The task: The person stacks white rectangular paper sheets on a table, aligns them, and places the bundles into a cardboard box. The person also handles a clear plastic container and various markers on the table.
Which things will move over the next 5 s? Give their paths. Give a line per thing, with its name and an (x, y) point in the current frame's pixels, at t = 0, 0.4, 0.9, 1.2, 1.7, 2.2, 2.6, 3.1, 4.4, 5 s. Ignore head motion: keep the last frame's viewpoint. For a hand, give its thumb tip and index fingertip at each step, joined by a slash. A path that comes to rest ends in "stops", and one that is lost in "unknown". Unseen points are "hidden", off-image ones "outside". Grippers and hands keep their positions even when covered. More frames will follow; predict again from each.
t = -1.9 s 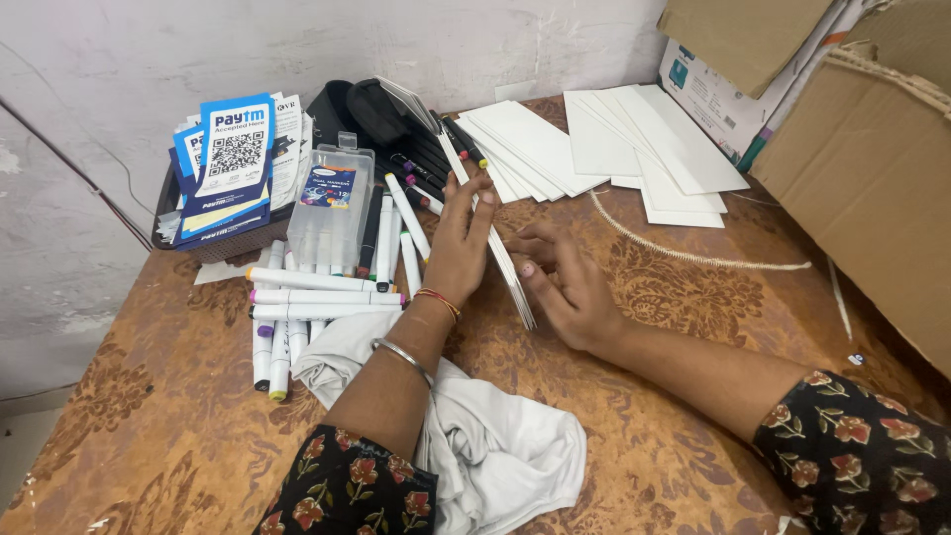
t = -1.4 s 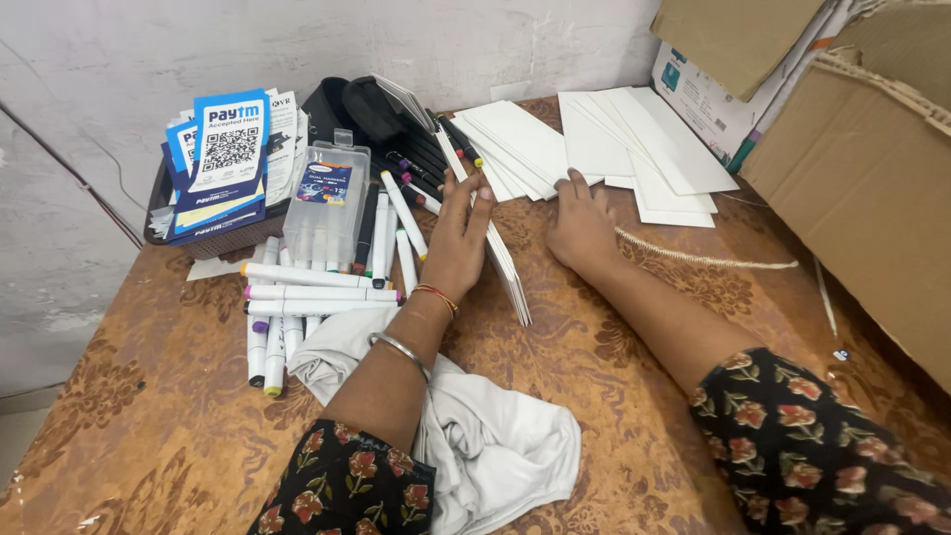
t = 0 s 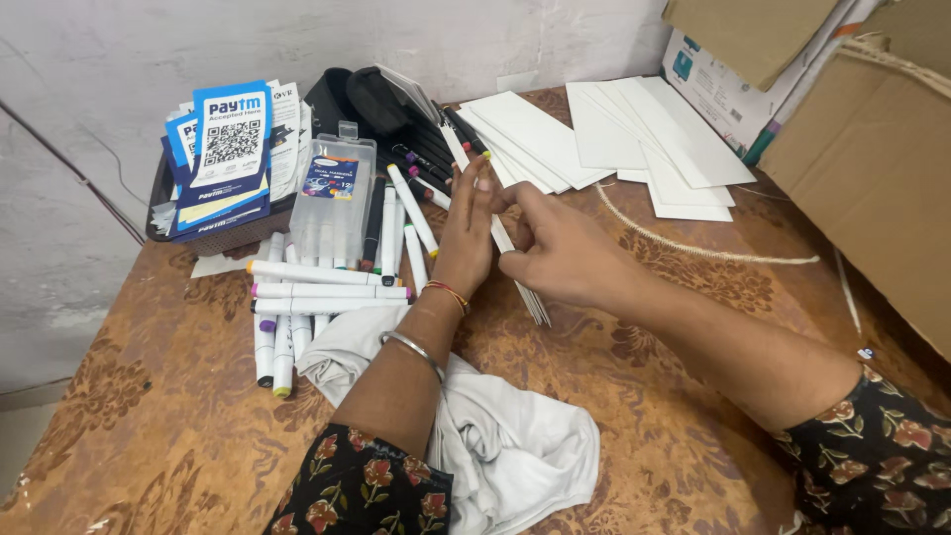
stack of white paper sheets: (501, 238) (501, 228) (572, 240) (574, 230) (570, 222) (564, 219) (564, 223) (561, 238) outside outside
left hand: (486, 183)/(486, 157) (479, 180)/(465, 154) (462, 174)/(447, 177) (471, 179)/(445, 181) (481, 181)/(451, 182) (480, 184)/(437, 178) (480, 179)/(451, 194) (490, 179)/(462, 200) outside outside
right hand: (511, 257)/(505, 206) (527, 284)/(511, 211) (669, 267)/(647, 222) (657, 236)/(689, 193) (653, 218)/(685, 179) (645, 223)/(675, 186) (605, 276)/(635, 181) (619, 307)/(633, 189) outside outside

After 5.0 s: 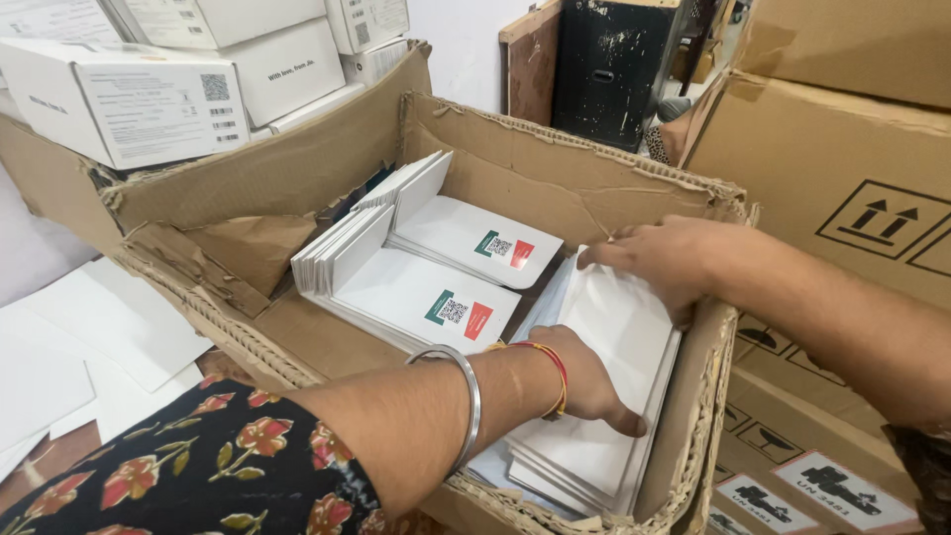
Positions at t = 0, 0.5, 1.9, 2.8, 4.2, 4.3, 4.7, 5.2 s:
left hand: (647, 447)/(564, 400) (636, 443)/(569, 409) outside outside outside outside outside outside
right hand: (688, 327)/(581, 270) (661, 340)/(587, 278) unknown

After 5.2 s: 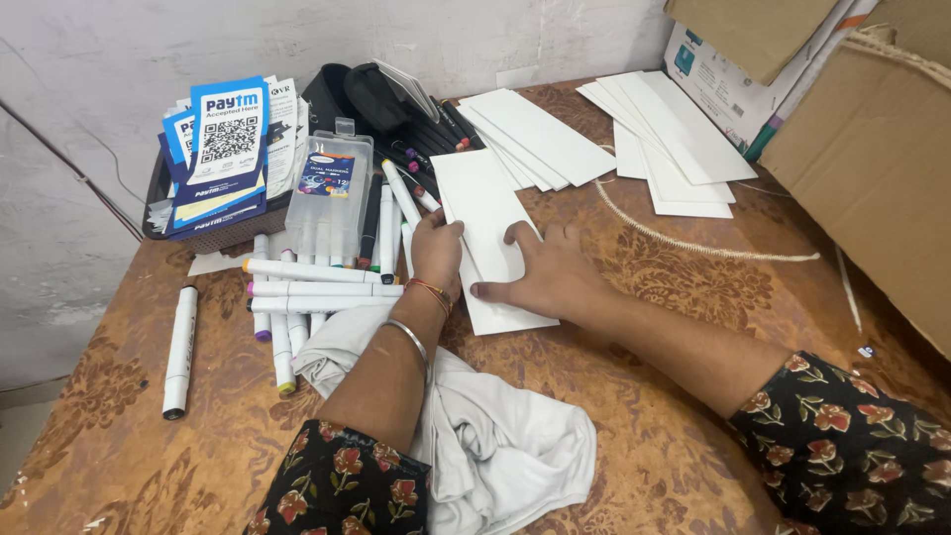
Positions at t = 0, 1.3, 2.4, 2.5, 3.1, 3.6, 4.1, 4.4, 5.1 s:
stack of white paper sheets: (487, 245) (516, 238) (492, 245) (494, 244) (497, 247) (496, 248) (504, 252) (493, 242) (493, 248)
white paper sheet: (544, 135) (544, 135) (541, 132) (543, 133) (554, 133) (553, 205) (529, 252) hidden hidden
left hand: (459, 226)/(450, 211) (492, 189)/(475, 158) (479, 201)/(466, 155) (478, 201)/(466, 156) (481, 196)/(459, 146) (480, 196)/(460, 151) (480, 196)/(477, 157) (477, 197)/(482, 177) (478, 201)/(481, 176)
right hand: (475, 298)/(512, 240) (532, 260)/(515, 221) (564, 195)/(587, 175) (575, 188)/(592, 175) (568, 189)/(585, 201) (609, 219)/(612, 235) (534, 295)/(535, 278) (532, 277)/(530, 254) (536, 206)/(550, 181)

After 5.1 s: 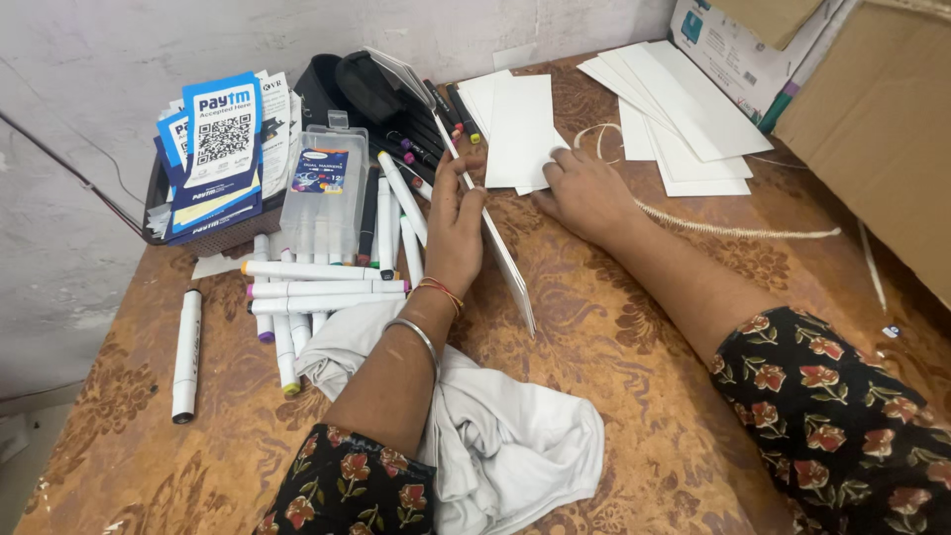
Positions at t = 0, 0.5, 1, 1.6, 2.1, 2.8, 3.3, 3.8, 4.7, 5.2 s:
white paper sheet: (520, 131) (572, 138) (517, 201) (499, 250) hidden hidden hidden hidden hidden hidden
white paper sheet: hidden hidden (512, 131) (512, 131) (512, 131) (532, 124) (539, 140) (506, 243) hidden hidden
left hand: (477, 193)/(479, 166) (472, 194)/(465, 154) (474, 185)/(456, 138) (462, 187)/(465, 140) (468, 185)/(461, 138) (480, 182)/(488, 157) (477, 185)/(467, 139) (473, 184)/(471, 145) (473, 182)/(478, 158) (473, 185)/(477, 160)
right hand: (538, 194)/(551, 167) (548, 204)/(564, 196) (563, 250)/(577, 247) (523, 310)/(511, 248) (510, 235)/(508, 194) (520, 202)/(519, 173) (543, 193)/(556, 184) (515, 258)/(500, 217) (511, 249)/(505, 190) (514, 239)/(532, 178)

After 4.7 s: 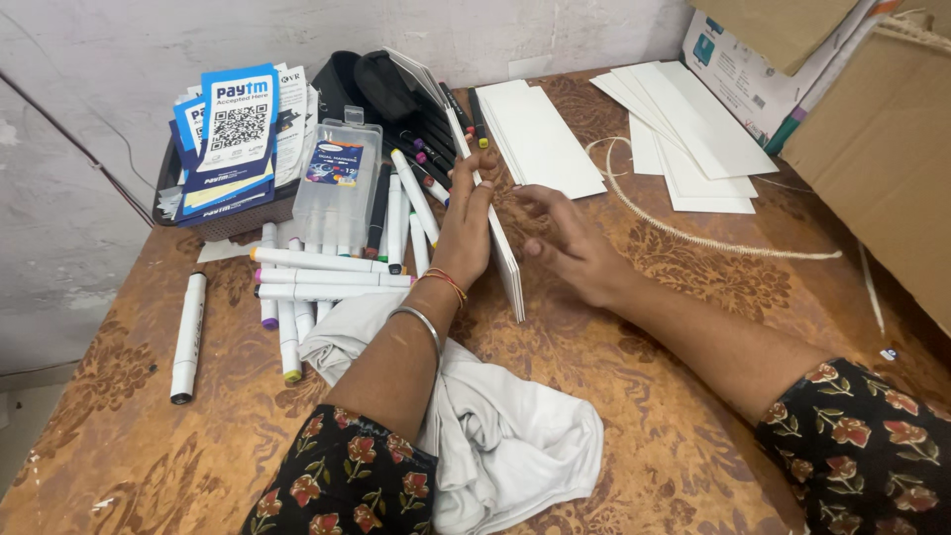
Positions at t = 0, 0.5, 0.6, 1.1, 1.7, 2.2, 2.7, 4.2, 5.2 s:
white paper sheet: (548, 143) (549, 147) (552, 146) (555, 162) (504, 241) hidden hidden hidden hidden
white paper sheet: hidden hidden hidden hidden (541, 141) (539, 144) (550, 161) hidden hidden
white paper sheet: hidden hidden hidden hidden hidden hidden hidden (547, 145) (502, 211)
left hand: (487, 183)/(493, 159) (486, 185)/(491, 162) (486, 185)/(493, 161) (484, 185)/(489, 157) (481, 186)/(471, 143) (489, 191)/(471, 145) stops
right hand: (522, 251)/(518, 193) (522, 242)/(543, 183) (525, 238)/(552, 189) (550, 231)/(597, 187) (515, 243)/(509, 264) (529, 240)/(552, 190) (542, 231)/(587, 195) (552, 231)/(572, 174) (520, 245)/(537, 249)

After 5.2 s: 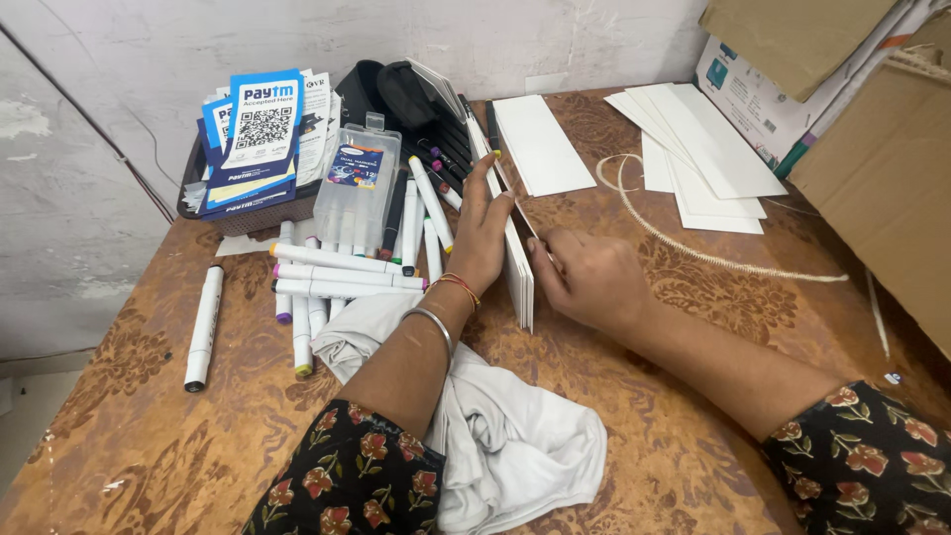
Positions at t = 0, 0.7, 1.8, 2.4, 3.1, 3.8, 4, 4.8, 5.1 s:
white paper sheet: (520, 213) (518, 247) hidden hidden hidden hidden hidden hidden hidden
white paper sheet: (544, 144) (544, 144) (530, 137) (528, 159) hidden hidden hidden hidden hidden
white paper sheet: hidden hidden hidden (549, 144) (549, 144) (539, 138) (549, 142) (607, 88) (583, 62)
right hand: (537, 247)/(552, 252) (532, 260)/(522, 228) (527, 185)/(561, 164) (579, 220)/(590, 225) (536, 260)/(541, 237) (540, 193)/(579, 168) (554, 200)/(609, 165) (610, 149)/(635, 132) (649, 61)/(666, 39)

